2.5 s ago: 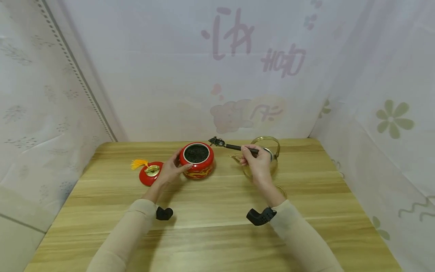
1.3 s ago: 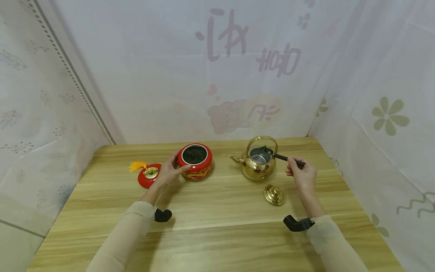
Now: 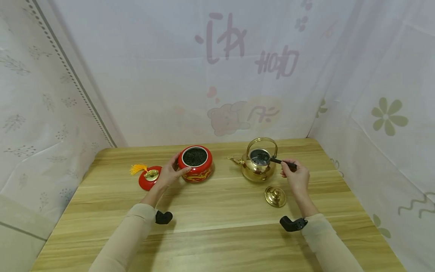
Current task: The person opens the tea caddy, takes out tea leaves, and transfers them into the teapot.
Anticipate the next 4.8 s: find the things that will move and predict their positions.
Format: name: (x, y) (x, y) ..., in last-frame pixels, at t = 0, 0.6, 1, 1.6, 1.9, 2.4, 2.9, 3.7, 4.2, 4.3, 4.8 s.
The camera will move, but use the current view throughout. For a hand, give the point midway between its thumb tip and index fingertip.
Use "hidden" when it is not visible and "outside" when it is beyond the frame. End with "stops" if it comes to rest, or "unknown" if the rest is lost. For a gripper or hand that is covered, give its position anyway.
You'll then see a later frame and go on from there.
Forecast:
dark long-handled tea scoop: (277, 161) (278, 160) (280, 160) (238, 157) (218, 155) (209, 154) (209, 154) (206, 157) stops
right hand: (278, 162) (278, 161) (282, 161) (241, 157) (219, 154) (207, 152) (204, 153) (200, 155) stops

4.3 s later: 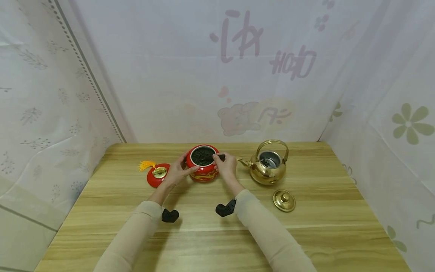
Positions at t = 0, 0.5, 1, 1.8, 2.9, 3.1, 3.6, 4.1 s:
dark long-handled tea scoop: (214, 158) (214, 158) (215, 158) (217, 156) (227, 147) (236, 146) (271, 152) (292, 160)
right hand: (208, 155) (208, 156) (209, 156) (215, 154) (230, 147) (239, 147) (277, 152) (297, 162)

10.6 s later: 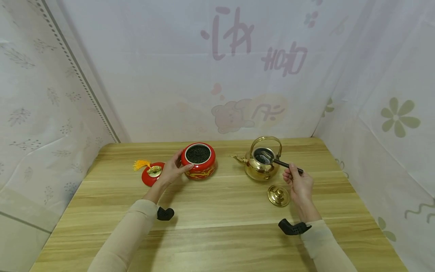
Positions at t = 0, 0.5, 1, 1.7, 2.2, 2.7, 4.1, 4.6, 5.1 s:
dark long-handled tea scoop: (281, 163) (297, 163) (314, 166) (316, 171) (311, 174) (307, 174) (303, 178) stops
right hand: (287, 165) (303, 166) (319, 171) (321, 175) (314, 178) (307, 178) (302, 184) stops

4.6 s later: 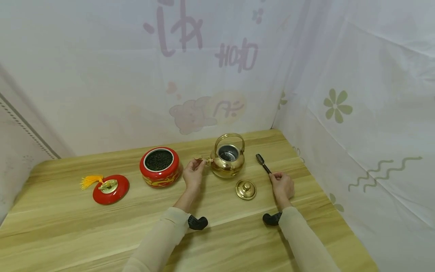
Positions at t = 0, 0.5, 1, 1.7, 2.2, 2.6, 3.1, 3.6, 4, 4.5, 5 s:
gold teapot lid: (246, 190) (246, 190) (246, 190) (246, 190) (245, 189) (245, 189) (244, 189) (245, 186) (244, 167) (231, 154) (227, 154)
right hand: (267, 176) (267, 176) (272, 174) (253, 176) (243, 185) (241, 187) (241, 188) (243, 184) (243, 166) (229, 151) (226, 149)

